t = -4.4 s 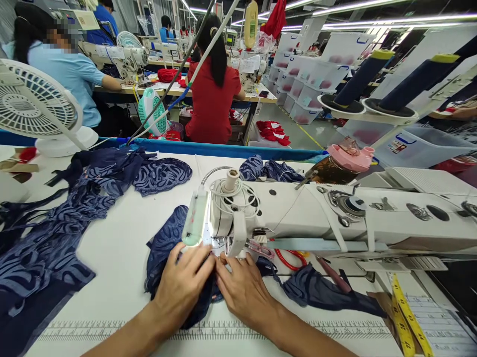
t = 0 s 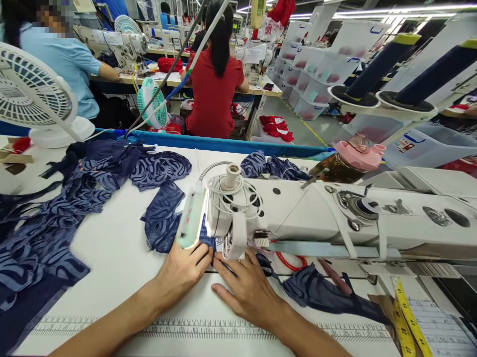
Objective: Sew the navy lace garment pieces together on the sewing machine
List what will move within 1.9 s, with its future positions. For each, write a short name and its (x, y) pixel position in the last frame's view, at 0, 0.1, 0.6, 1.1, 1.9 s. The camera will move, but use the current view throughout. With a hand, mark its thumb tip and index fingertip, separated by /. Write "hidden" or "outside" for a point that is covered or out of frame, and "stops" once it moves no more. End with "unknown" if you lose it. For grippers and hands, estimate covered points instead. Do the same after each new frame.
left hand: (200, 251)/(212, 253) (202, 249)/(212, 249) (185, 243)/(187, 247) (193, 250)/(204, 254) (190, 254)/(210, 254)
right hand: (214, 284)/(212, 261) (214, 282)/(213, 257) (247, 270)/(251, 250) (235, 354)/(212, 341) (222, 271)/(211, 266)

